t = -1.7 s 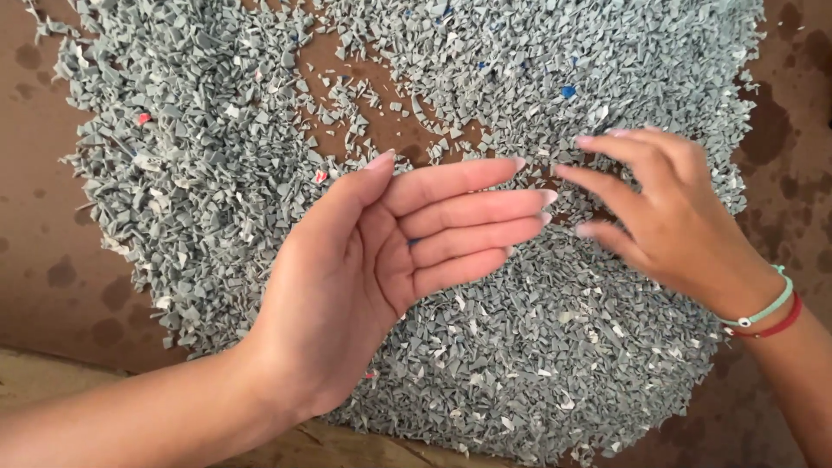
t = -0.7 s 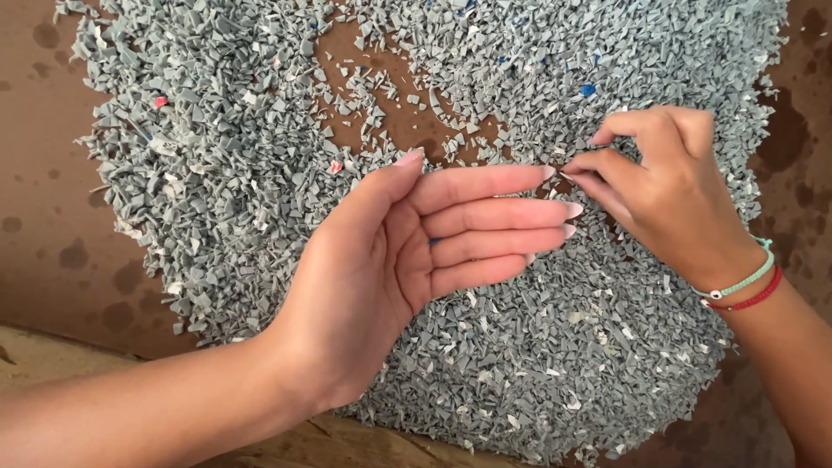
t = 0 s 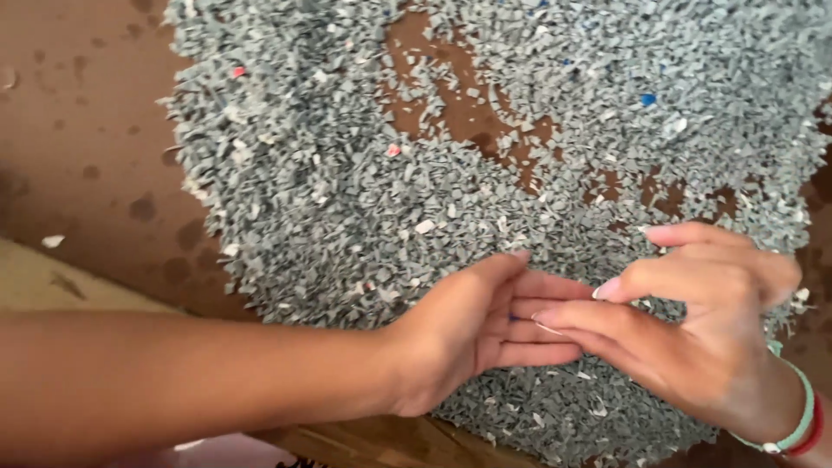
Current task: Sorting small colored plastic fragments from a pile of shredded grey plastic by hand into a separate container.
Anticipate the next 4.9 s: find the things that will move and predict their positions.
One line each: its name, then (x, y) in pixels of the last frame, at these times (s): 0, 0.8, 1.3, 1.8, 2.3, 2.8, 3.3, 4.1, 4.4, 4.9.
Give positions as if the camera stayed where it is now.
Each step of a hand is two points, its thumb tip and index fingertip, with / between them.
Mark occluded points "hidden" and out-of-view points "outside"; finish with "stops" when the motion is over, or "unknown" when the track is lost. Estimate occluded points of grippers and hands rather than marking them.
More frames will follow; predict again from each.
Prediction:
bunch of small blue plastic bits: (512, 319) (507, 354) (514, 358) (512, 351) (514, 349) (512, 343) (509, 320) (499, 326) (500, 325) (499, 317)
large blue plastic fragment: (647, 99) (647, 99) (647, 99) (647, 99) (647, 99) (640, 116) (593, 183) (496, 322) (494, 321) (491, 313)
pile of shredded grey plastic: (501, 195) (500, 183) (506, 186) (503, 185) (499, 175) stops
left hand: (523, 252)/(587, 297) (540, 293)/(599, 364) (545, 296)/(607, 368) (545, 290)/(607, 362) (544, 291)/(612, 361) (540, 283)/(612, 354) (531, 256)/(610, 325) (525, 264)/(598, 335) (525, 262)/(600, 331) (523, 257)/(598, 323)
right hand: (555, 323)/(558, 311) (572, 304)/(528, 176) (603, 307)/(563, 168) (567, 311)/(517, 196) (639, 171)/(641, 149) (641, 112)/(662, 114) (735, 229)/(749, 213) (566, 136)/(586, 124) (549, 73)/(563, 81) (557, 84)/(574, 81)

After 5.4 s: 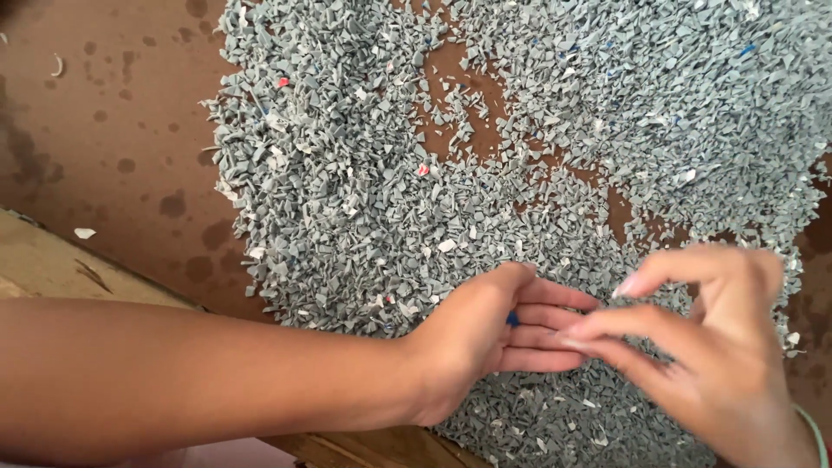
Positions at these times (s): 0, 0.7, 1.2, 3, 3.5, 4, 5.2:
bunch of small blue plastic bits: (512, 320) (527, 348) (529, 345) (522, 313) (527, 321) (532, 325) (526, 322)
large blue plastic fragment: (511, 317) (520, 345) (518, 343) (510, 316) (515, 323) hidden (515, 326)
left hand: (527, 270)/(594, 310) (562, 294)/(627, 379) (561, 292)/(627, 373) (532, 254)/(605, 315) (536, 251)/(619, 333) stops
right hand: (579, 344)/(579, 326) (543, 143)/(554, 129) (538, 132)/(549, 132) (563, 265)/(551, 253) (462, 79)/(478, 77) (467, 88)/(486, 87) (463, 88)/(482, 83)

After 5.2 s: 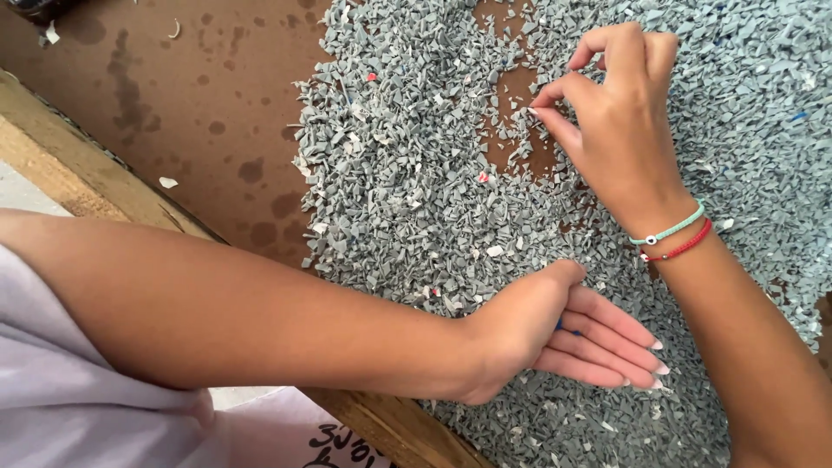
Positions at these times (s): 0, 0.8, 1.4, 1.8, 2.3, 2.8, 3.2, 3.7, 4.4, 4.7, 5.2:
bunch of small blue plastic bits: (562, 326) (558, 329) (557, 338) (558, 358) (557, 351) (555, 349) (556, 347) (553, 341) stops
large blue plastic fragment: (559, 324) (553, 325) (557, 337) (554, 355) (554, 348) (551, 346) (552, 344) (549, 338) stops
left hand: (585, 263)/(652, 352) (569, 261)/(641, 347) (577, 271)/(642, 348) (585, 299)/(644, 391) (586, 294)/(644, 384) (586, 292)/(644, 384) (585, 293)/(644, 381) (582, 283)/(639, 373) stops
right hand: (530, 105)/(551, 103) (597, 251)/(614, 233) (661, 328)/(666, 313) (598, 236)/(595, 154) (635, 360)/(602, 245) (630, 182)/(646, 182) (623, 187)/(640, 184) (622, 197)/(646, 181) (621, 186)/(634, 185) (624, 189)/(637, 189) (617, 188)/(629, 186)

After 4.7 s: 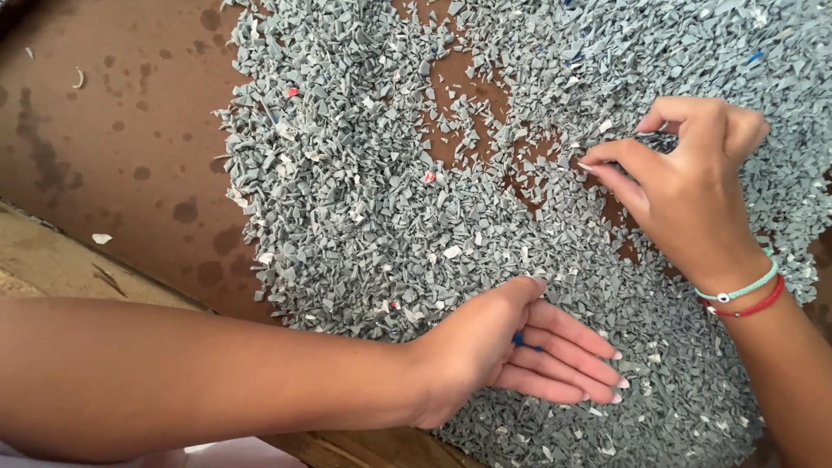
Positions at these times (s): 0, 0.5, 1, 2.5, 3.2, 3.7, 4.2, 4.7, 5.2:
bunch of small blue plastic bits: (521, 341) (521, 340) (519, 336) (524, 345) (525, 358) (539, 368) stops
large blue plastic fragment: (517, 338) (519, 337) (515, 334) (520, 343) (521, 356) hidden hidden hidden hidden
left hand: (542, 277)/(614, 362) (543, 273)/(613, 359) (534, 268)/(609, 352) (547, 286)/(615, 368) (549, 291)/(615, 384) stops
right hand: (583, 166)/(595, 165) (576, 166)/(588, 162) (598, 201)/(616, 184) (598, 192)/(607, 186) (559, 191)/(577, 175) (530, 159)/(544, 157) (532, 159)/(545, 154) (530, 160)/(549, 158) (533, 158)/(555, 166)

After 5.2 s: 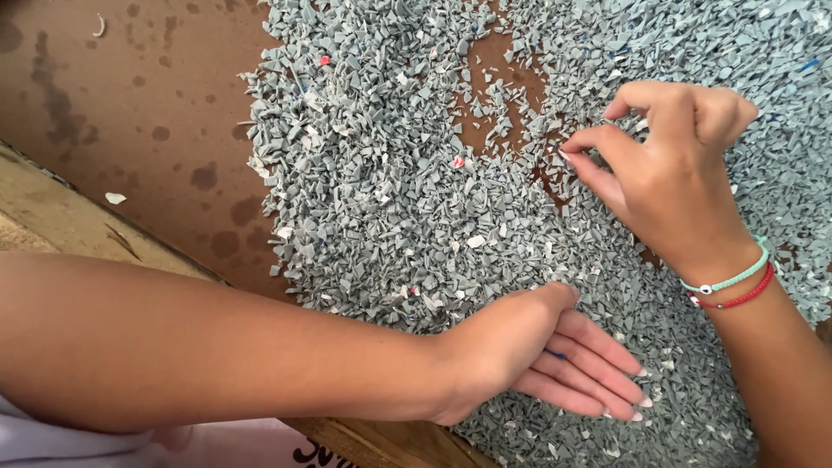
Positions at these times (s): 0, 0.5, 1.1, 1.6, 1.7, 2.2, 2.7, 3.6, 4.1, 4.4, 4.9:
bunch of small blue plastic bits: (559, 355) (558, 354) (557, 353) (540, 340) (540, 346) (537, 343) (541, 350) (543, 355) (544, 355) (544, 355) (554, 359)
left hand: (578, 285)/(639, 379) (578, 282)/(639, 378) (578, 283)/(640, 375) (559, 288)/(626, 349) (562, 295)/(628, 355) (558, 289)/(617, 357) (571, 286)/(637, 377) (572, 288)/(635, 382) (578, 275)/(636, 385) (574, 294)/(636, 385) (574, 295)/(636, 381)
right hand: (563, 146)/(587, 156) (561, 146)/(581, 152) (565, 149)/(577, 150) (559, 352)/(619, 359) (566, 359)/(618, 367) (599, 389)/(597, 364) (618, 173)/(627, 159) (591, 168)/(587, 106) (562, 298)/(532, 184) (596, 183)/(601, 150) (589, 110)/(608, 116)

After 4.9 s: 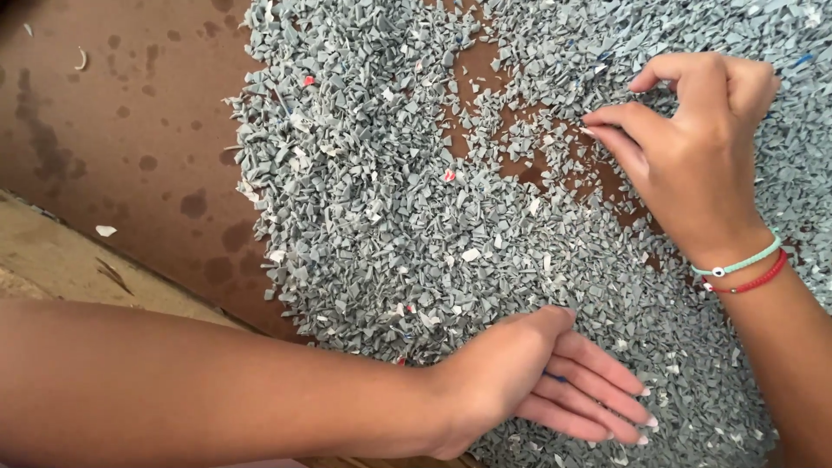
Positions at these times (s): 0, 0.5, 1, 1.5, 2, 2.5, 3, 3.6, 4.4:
bunch of small blue plastic bits: (558, 377) (559, 376) (532, 324) (545, 348) (554, 378) (561, 383) (552, 367) (294, 224) hidden
large blue plastic fragment: (538, 354) (533, 338) (528, 322) (541, 347) (549, 374) (548, 369) (548, 364) (294, 222) hidden
pile of shredded grey plastic: (549, 208) (549, 208) (549, 208) (549, 208) (560, 209) (561, 210) (563, 189) stops
left hand: (574, 311)/(642, 398) (573, 307)/(643, 394) (533, 265)/(610, 304) (562, 288)/(624, 343) (582, 313)/(647, 415) (583, 312)/(650, 418) (579, 296)/(654, 396) (314, 112)/(440, 221) (348, 229)/(386, 301)
right hand: (582, 119)/(601, 124) (591, 123)/(605, 125) (596, 326)/(600, 299) (584, 363)/(605, 342) (515, 176)/(539, 72) (527, 299)/(511, 164) (611, 171)/(606, 133) (554, 92)/(575, 63) (267, 342)/(240, 284)

